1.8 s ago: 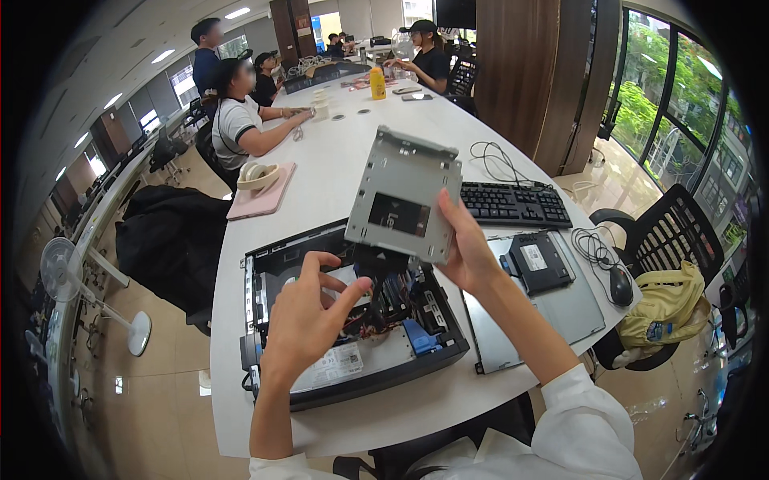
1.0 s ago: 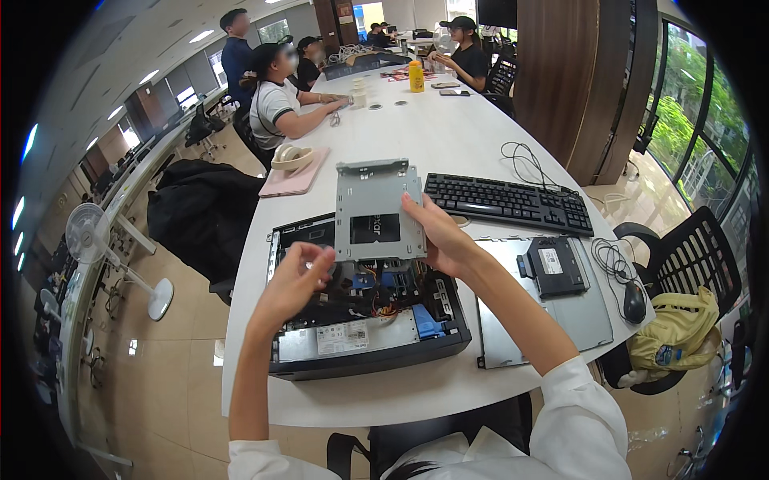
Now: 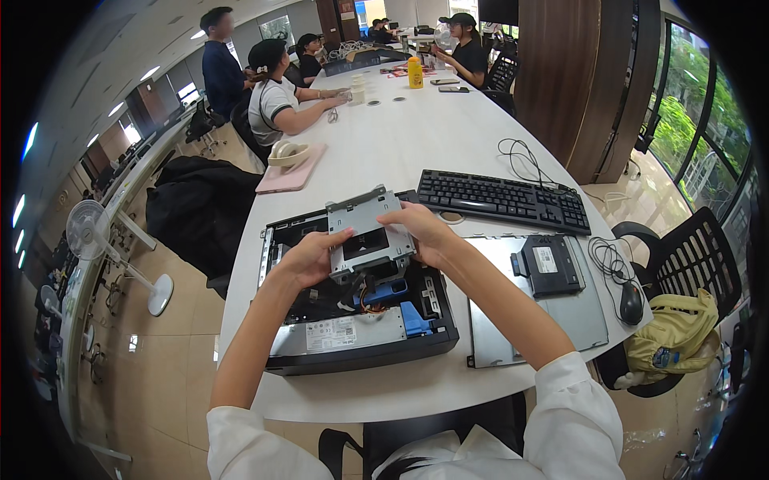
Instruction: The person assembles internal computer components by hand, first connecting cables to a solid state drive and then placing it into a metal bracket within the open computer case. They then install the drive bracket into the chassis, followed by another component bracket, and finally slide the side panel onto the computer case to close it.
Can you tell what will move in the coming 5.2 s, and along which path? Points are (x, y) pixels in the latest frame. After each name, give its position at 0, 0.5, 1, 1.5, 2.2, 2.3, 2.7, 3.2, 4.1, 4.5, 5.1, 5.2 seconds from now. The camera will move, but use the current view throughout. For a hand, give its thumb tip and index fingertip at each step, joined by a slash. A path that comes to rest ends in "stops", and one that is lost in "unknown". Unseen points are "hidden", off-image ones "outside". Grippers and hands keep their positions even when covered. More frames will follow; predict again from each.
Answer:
left hand: (349, 229)/(357, 236) (356, 242)/(362, 245) (355, 246)/(349, 247) (349, 242)/(341, 226) (352, 250)/(344, 227) (355, 252)/(349, 232) (361, 255)/(359, 239) (359, 248)/(362, 236) (352, 238)/(348, 229) (340, 233)/(351, 235) (358, 236)/(364, 242) (368, 243)/(371, 248)
right hand: (379, 218)/(378, 211) (378, 228)/(399, 202) (434, 199)/(435, 166) (446, 207)/(443, 182) (443, 217)/(434, 205) (442, 220)/(432, 208) (437, 226)/(427, 217) (434, 228)/(424, 218) (415, 230)/(410, 218) (399, 242)/(399, 226) (403, 240)/(406, 245) (406, 238)/(405, 238)

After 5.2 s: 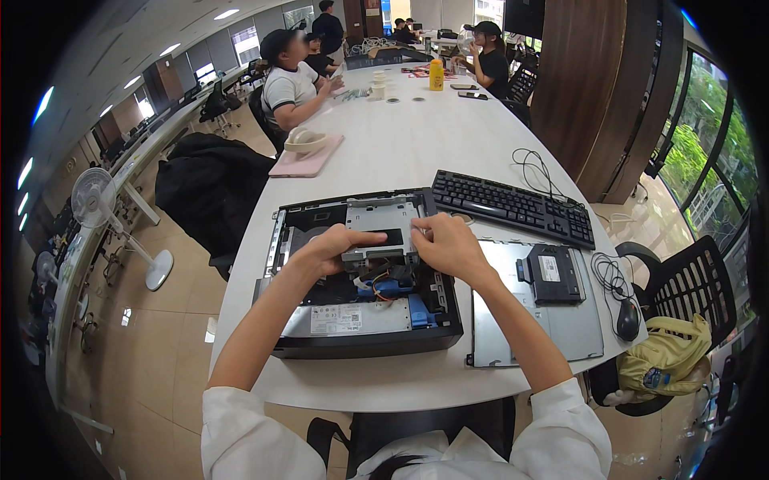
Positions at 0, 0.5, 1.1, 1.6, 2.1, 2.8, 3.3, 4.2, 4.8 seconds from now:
left hand: (379, 235)/(381, 240) (388, 245)/(370, 247) (382, 243)/(359, 228) (366, 246)/(368, 243) (371, 234)/(374, 238) (378, 235)/(379, 240) (375, 237)/(376, 236) stops
right hand: (418, 232)/(416, 233) (424, 229)/(417, 226) (428, 235)/(420, 226) (406, 232)/(424, 204) (395, 238)/(397, 216) (399, 232)/(401, 224) (444, 232)/(447, 196) (415, 250)/(410, 234) (412, 254)/(400, 239)

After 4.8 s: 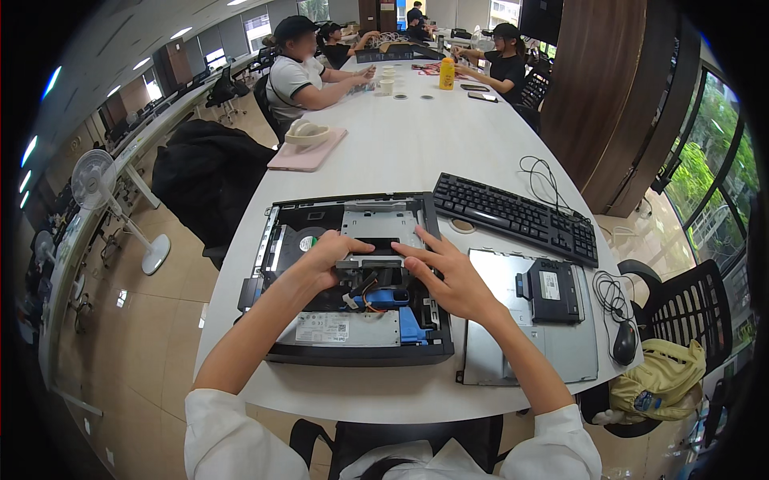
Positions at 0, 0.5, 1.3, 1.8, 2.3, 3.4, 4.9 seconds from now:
left hand: (371, 247)/(370, 244) (375, 242)/(375, 240) (379, 243)/(372, 239) (381, 238)/(374, 233) (372, 260)/(361, 226) (370, 255)/(354, 222) (379, 249)/(354, 221)
right hand: (407, 263)/(396, 246) (409, 262)/(403, 243) (409, 264)/(402, 251) (415, 264)/(406, 255) (422, 252)/(442, 214) (419, 254)/(440, 210) (419, 246)/(443, 208)

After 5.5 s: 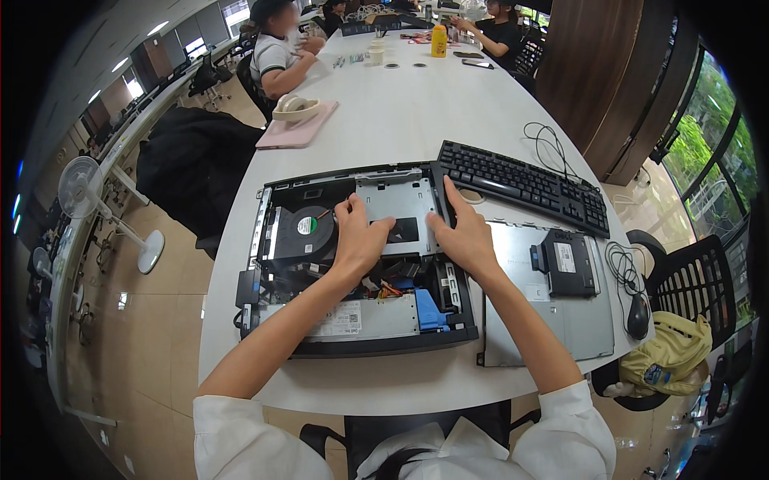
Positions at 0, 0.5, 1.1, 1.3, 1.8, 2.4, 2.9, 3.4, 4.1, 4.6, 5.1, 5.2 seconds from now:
left hand: (392, 220)/(354, 199) (393, 227)/(357, 196) (389, 235)/(360, 199) (395, 237)/(355, 200) (383, 221)/(358, 196) (367, 227)/(348, 207) (367, 226)/(348, 217) (363, 228)/(351, 231) (370, 239)/(361, 221) (368, 243)/(357, 229) (381, 244)/(358, 227) (385, 244)/(357, 219)
right hand: (432, 214)/(451, 178) (444, 200)/(450, 180) (446, 195)/(450, 176) (445, 195)/(450, 176) (429, 219)/(451, 177) (432, 216)/(448, 181) (434, 207)/(448, 181) (427, 202)/(446, 184) (430, 219)/(450, 180) (426, 219)/(448, 178) (417, 226)/(450, 178) (414, 230)/(450, 178)

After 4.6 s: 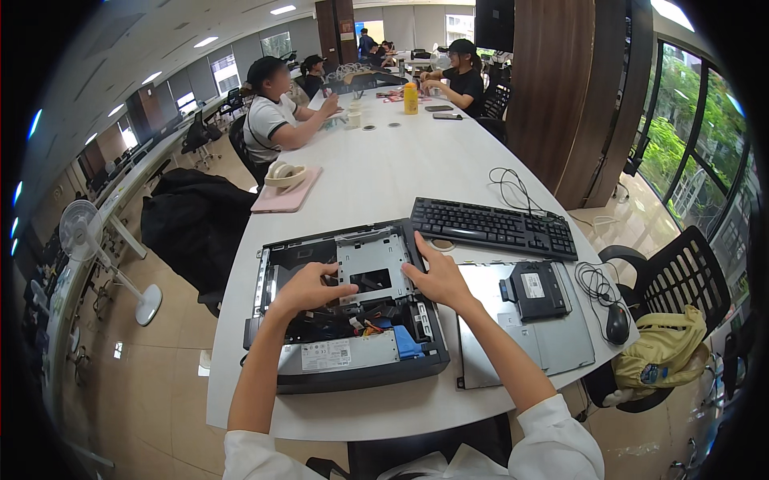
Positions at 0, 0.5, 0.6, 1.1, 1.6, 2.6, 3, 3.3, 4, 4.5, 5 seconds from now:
left hand: (354, 293)/(344, 282) (366, 293)/(345, 280) (369, 293)/(344, 274) (368, 290)/(339, 268) (375, 301)/(367, 289) (385, 304)/(378, 300) (380, 298)/(371, 300) (358, 277)/(340, 272) (358, 278)/(343, 275) (354, 276)/(341, 275) (346, 273)/(334, 273)
right hand: (403, 269)/(420, 231) (395, 275)/(421, 230) (393, 279)/(422, 231) (397, 280)/(424, 231) (395, 272)/(421, 233) (403, 267)/(422, 231) (397, 272)/(423, 229) (398, 278)/(417, 240) (396, 275)/(415, 251) (398, 274)/(413, 230) (460, 262)/(466, 245)

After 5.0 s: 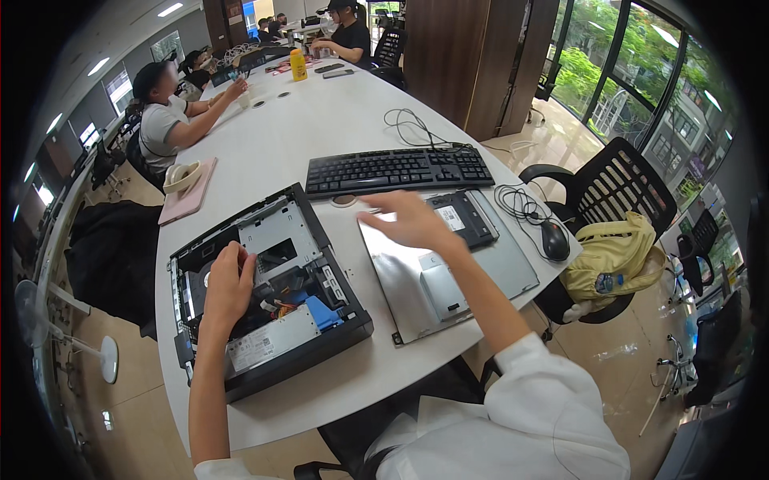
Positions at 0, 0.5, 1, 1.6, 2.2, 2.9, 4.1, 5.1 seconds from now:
black and silver optical drive: (461, 222) (461, 222) (454, 221) (477, 192) (312, 202) (260, 238) (250, 242) (270, 240)
left hand: (252, 258)/(242, 262) (249, 259)/(242, 264) (241, 252)/(233, 251) (243, 248)/(238, 244) (283, 262)/(247, 215) (221, 238)/(251, 218) (234, 227)/(232, 230) (268, 262)/(249, 216)
right hand: (361, 214)/(366, 194) (469, 208)/(471, 190) (438, 254)/(463, 199) (522, 187)/(479, 181) (383, 164)/(316, 183) (303, 287)/(260, 237) (360, 236)/(345, 206) (275, 221)/(273, 203)

